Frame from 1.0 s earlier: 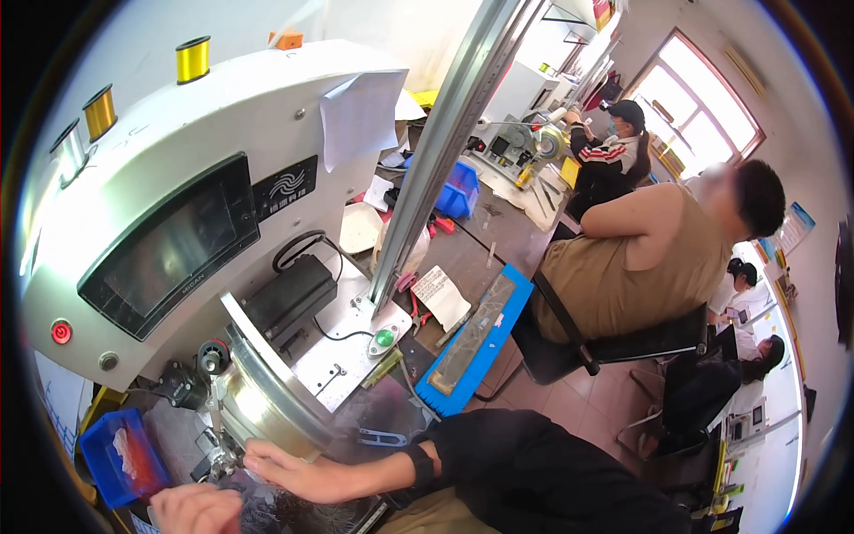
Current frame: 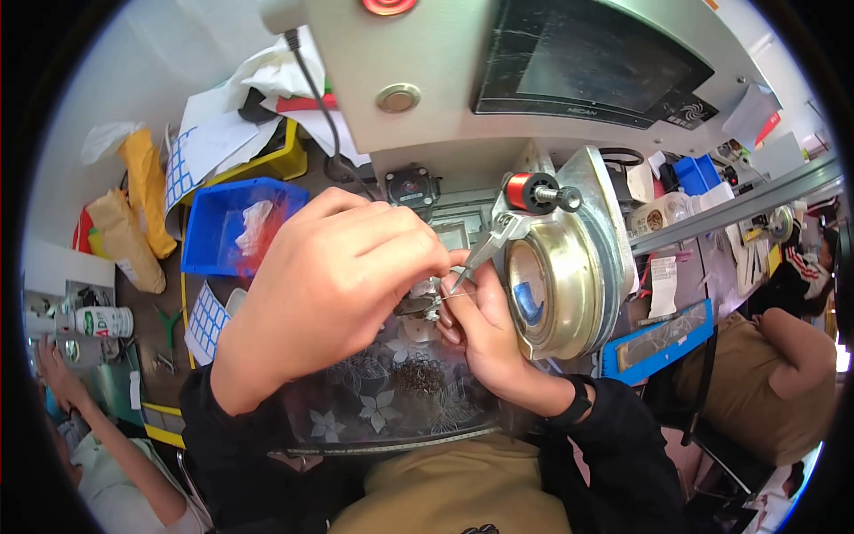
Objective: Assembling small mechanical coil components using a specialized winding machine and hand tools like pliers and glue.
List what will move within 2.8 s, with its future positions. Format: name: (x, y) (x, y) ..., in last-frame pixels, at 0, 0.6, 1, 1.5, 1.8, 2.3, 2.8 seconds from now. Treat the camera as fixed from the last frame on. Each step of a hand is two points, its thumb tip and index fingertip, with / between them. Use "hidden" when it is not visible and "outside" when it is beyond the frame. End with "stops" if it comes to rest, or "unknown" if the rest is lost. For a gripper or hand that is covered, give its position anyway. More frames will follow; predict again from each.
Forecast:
long white glue applicator stick: hidden (457, 326) (457, 326) (505, 380) (490, 365) (500, 382) (450, 344)
left hand: (409, 280)/(431, 272) (417, 387)/(437, 388) (411, 377)/(432, 379) (414, 389)/(435, 381) (412, 390)/(434, 383) (412, 391)/(429, 385) (404, 382)/(417, 381)
right hand: (444, 280)/(438, 260) (473, 370)/(448, 343) (470, 368)/(451, 350) (547, 497)/(559, 472) (528, 493)/(546, 468) (532, 494)/(551, 474) (456, 394)/(468, 378)

